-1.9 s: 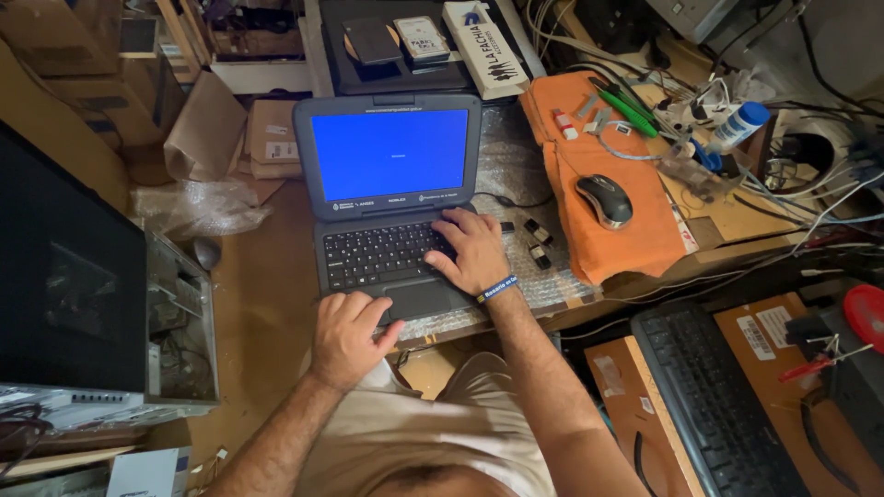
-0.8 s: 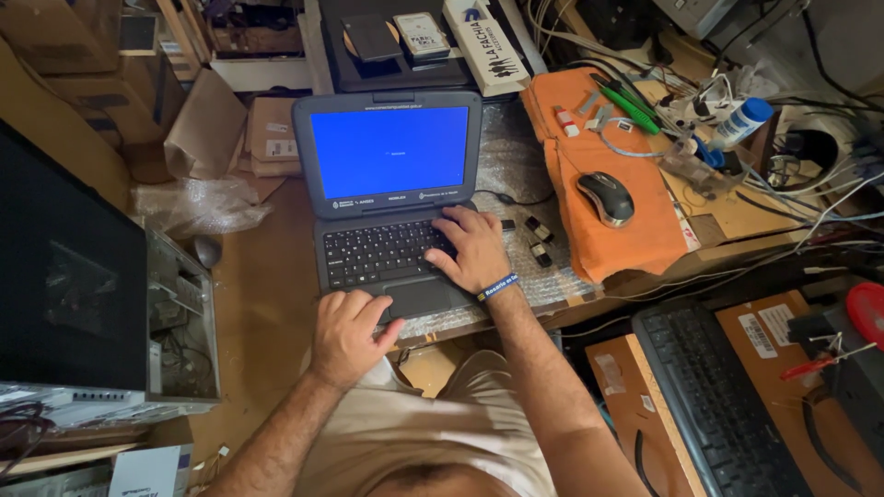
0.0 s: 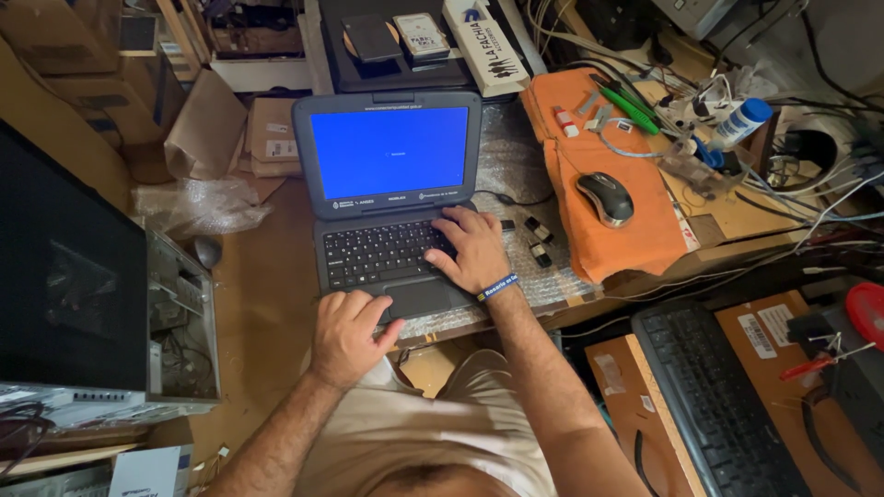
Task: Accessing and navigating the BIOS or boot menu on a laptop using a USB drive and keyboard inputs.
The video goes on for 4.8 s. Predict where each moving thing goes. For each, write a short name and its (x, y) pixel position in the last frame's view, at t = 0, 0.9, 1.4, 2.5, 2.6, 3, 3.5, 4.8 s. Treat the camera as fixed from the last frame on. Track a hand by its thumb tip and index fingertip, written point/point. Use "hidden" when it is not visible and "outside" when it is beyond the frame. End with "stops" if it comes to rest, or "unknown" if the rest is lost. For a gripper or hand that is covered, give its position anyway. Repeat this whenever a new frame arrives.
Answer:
left hand: (400, 318)/(388, 302) (401, 320)/(382, 284) (402, 320)/(385, 284) (400, 320)/(389, 296) (400, 319)/(388, 296) (401, 318)/(383, 278) (404, 322)/(391, 294) (402, 321)/(391, 298)
right hand: (424, 256)/(433, 223) (424, 254)/(440, 205) (425, 253)/(442, 205) (432, 251)/(443, 209) (431, 251)/(442, 209) (426, 250)/(438, 211) (425, 253)/(441, 212) (426, 253)/(440, 221)

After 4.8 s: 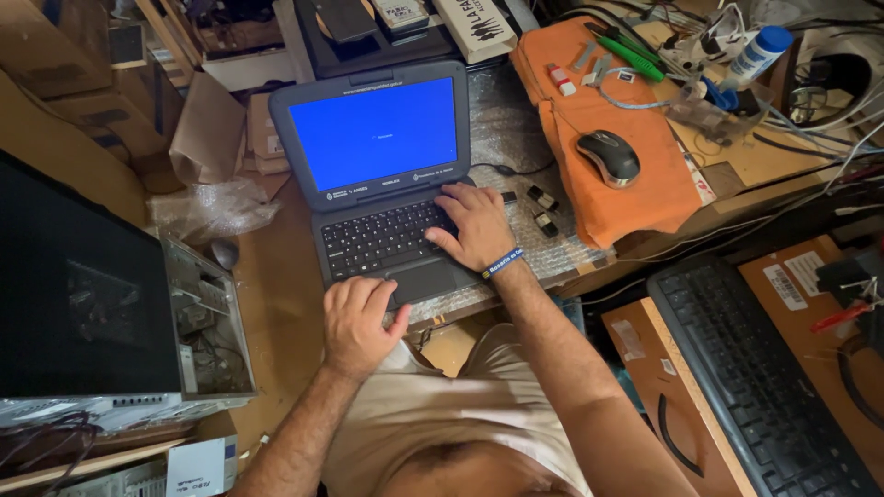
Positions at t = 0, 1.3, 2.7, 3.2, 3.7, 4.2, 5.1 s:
right hand: (424, 235)/(437, 200) (424, 234)/(437, 200) (453, 218)/(467, 225) (442, 226)/(466, 239) (432, 222)/(457, 172) stops

